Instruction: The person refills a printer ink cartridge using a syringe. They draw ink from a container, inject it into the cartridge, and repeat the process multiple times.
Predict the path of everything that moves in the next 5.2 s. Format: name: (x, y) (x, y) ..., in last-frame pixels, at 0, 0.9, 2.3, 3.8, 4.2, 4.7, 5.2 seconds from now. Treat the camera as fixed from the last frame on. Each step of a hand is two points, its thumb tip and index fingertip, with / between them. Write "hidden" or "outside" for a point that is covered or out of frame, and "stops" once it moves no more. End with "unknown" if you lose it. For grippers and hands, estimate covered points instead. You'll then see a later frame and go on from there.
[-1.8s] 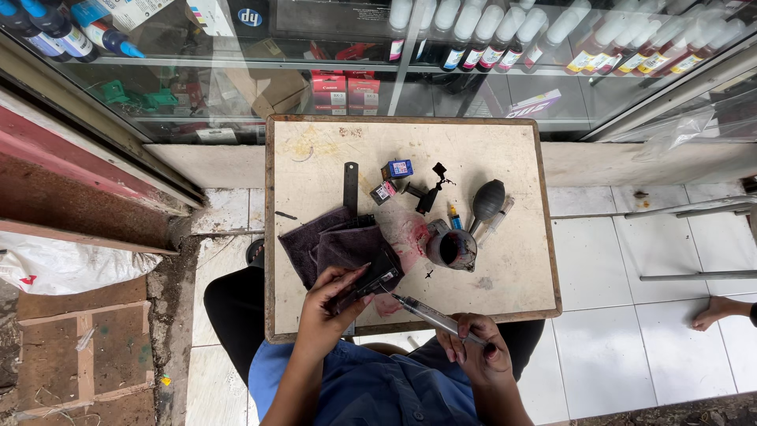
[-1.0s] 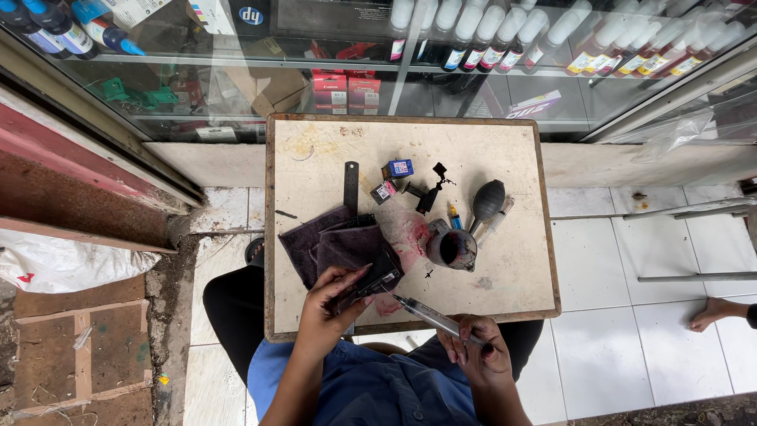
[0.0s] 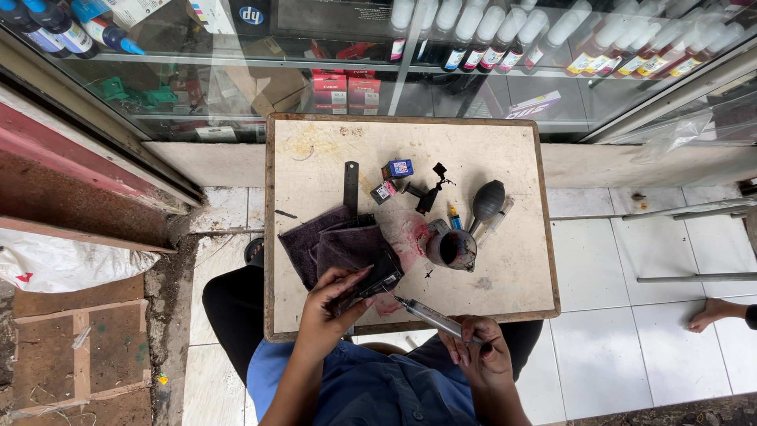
black ink cartridge: (377, 277) (355, 265) (368, 258) stops
clear plastic syringe: (439, 319) (483, 306) (469, 272) (463, 279) (463, 278) (462, 278) (480, 267)
left hand: (373, 300)/(368, 270) (355, 287)/(342, 254) (454, 260)/(477, 276) (456, 258)/(460, 266) (456, 257)/(460, 266) (454, 257)/(457, 264) (442, 285)/(453, 294)
right hand: (487, 353)/(465, 343) (534, 347)/(513, 326) (466, 276)/(477, 270) (457, 283)/(475, 281) (458, 283)/(474, 280) (458, 283)/(473, 281) (477, 270)/(492, 269)

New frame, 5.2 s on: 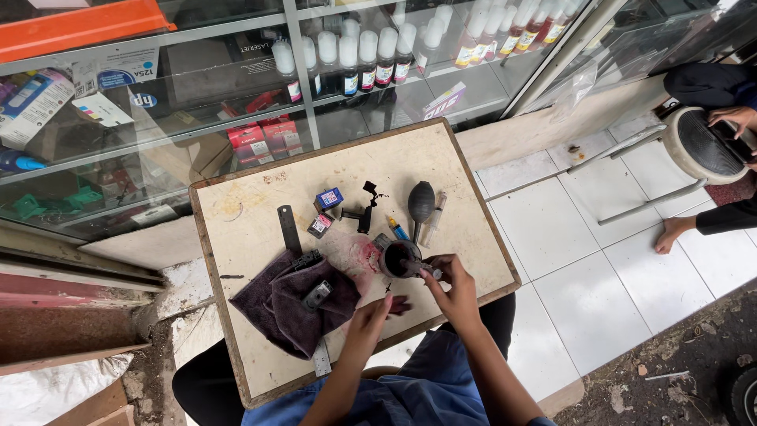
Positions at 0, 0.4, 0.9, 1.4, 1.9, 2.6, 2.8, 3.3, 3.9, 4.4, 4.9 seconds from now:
black ink cartridge: (317, 295) (315, 300) (314, 301) (310, 300) (320, 304) (326, 312) stops
clear plastic syringe: (423, 269) (423, 261) (431, 254) (424, 279) (423, 331) (412, 324) (410, 324) (413, 324) (415, 328) (414, 327) (408, 314)
left hand: (391, 297)/(408, 302) (316, 316)/(301, 293) (313, 315)/(304, 294) (307, 317)/(292, 302) (309, 325)/(298, 307) (315, 331)/(309, 313) (313, 331)/(308, 313) (318, 332)/(311, 316) (317, 333)/(313, 318) (319, 334)/(314, 317) (320, 326)/(315, 308)
right hand: (421, 273)/(435, 267) (430, 252)/(428, 258) (460, 237)/(434, 246) (448, 284)/(432, 275) (485, 338)/(448, 331) (473, 327)/(436, 325) (466, 328)/(428, 324) (475, 329)/(440, 324) (472, 335)/(441, 330) (467, 333)/(445, 331) (452, 314)/(432, 310)

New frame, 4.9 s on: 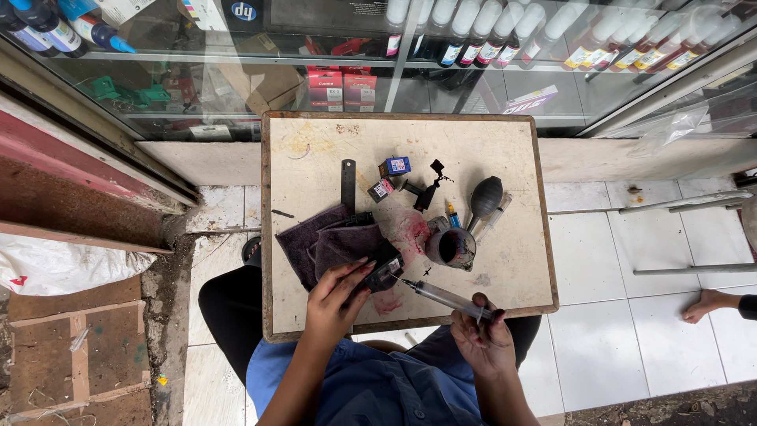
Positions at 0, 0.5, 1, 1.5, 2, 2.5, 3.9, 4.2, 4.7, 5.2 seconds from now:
black ink cartridge: (381, 273) (354, 247) (346, 238) (375, 251) stops
clear plastic syringe: (454, 302) (521, 271) (509, 264) (480, 264) (488, 263) (481, 268) (468, 247) stops
glass cup of dark ink: (452, 246) (452, 246) (452, 246) (452, 246) (456, 242) (440, 250) (438, 237) stops
left hand: (368, 286)/(369, 267) (343, 255)/(341, 249) (349, 250)/(337, 238) (447, 286)/(450, 286) (471, 261)/(444, 225) (426, 276)/(447, 217) (447, 273)/(444, 274) (446, 270)/(437, 256) (449, 254)/(449, 245) (450, 253)/(448, 248)
right hand: (502, 316)/(480, 305) (565, 286)/(548, 281) (548, 272)/(528, 261) (474, 264)/(472, 253) (488, 260)/(485, 254) (488, 271)/(483, 263) (461, 252)/(465, 238) (460, 246)/(462, 239) (461, 246)/(469, 242) (460, 249)/(467, 242)

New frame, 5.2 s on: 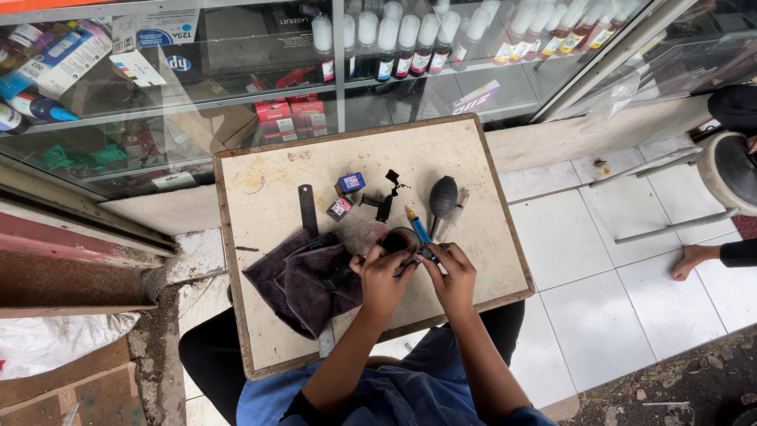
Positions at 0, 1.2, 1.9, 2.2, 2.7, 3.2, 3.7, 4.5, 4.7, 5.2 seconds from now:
black ink cartridge: (339, 270) (339, 270) (339, 270) (339, 270) (339, 270) (336, 276) (333, 281) (326, 273) (306, 276) (312, 263)
clear plastic syringe: (423, 252) (420, 257) (419, 257) (419, 256) (418, 257) (429, 243) (434, 235) (420, 261) (415, 266) (434, 267)
left hand: (413, 259)/(409, 255) (411, 260)/(407, 260) (408, 259)/(405, 259) (408, 258)/(404, 259) (405, 259)/(402, 260) (369, 272)/(352, 249) (344, 296)/(322, 266) (325, 287)/(313, 278) (297, 290)/(290, 283) (299, 282)/(290, 269)
right hand: (420, 254)/(425, 246) (421, 259)/(425, 250) (420, 260)/(423, 251) (421, 261)/(424, 252) (419, 262)/(421, 252) (428, 236)/(437, 233) (440, 223)/(445, 228) (420, 265)/(417, 254) (422, 270)/(412, 264) (465, 272)/(451, 265)

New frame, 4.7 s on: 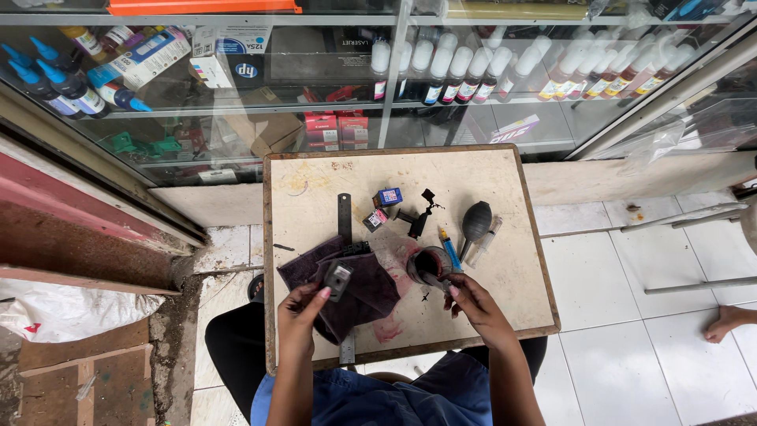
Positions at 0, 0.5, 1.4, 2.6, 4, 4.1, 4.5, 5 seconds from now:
black ink cartridge: (336, 280) (347, 268) (378, 278) (380, 280) (385, 285) stops
clear plastic syringe: (445, 284) (462, 288) (485, 319) (454, 335) stops
left hand: (327, 292)/(320, 285) (333, 284)/(325, 270) (371, 299)/(358, 287) (374, 306)/(363, 284) (378, 308)/(368, 289) stops
right hand: (452, 288)/(441, 282) (493, 297)/(479, 288) (539, 356)/(511, 336) (514, 361)/(481, 354) stops

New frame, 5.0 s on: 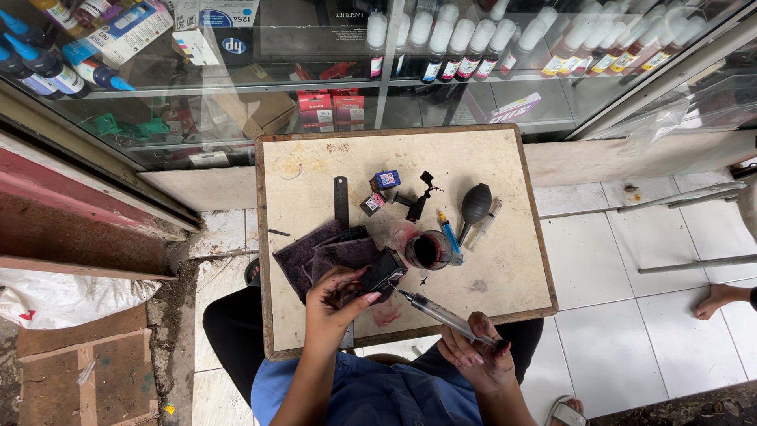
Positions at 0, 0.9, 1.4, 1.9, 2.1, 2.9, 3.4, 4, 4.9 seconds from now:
right hand: (508, 348)/(478, 340) (506, 345)/(478, 339) (504, 344)/(479, 337) (504, 344)/(480, 338) (504, 344)/(480, 338) (504, 344)/(481, 339) (504, 344)/(481, 340) (501, 342)/(481, 338) (494, 335)/(477, 337)

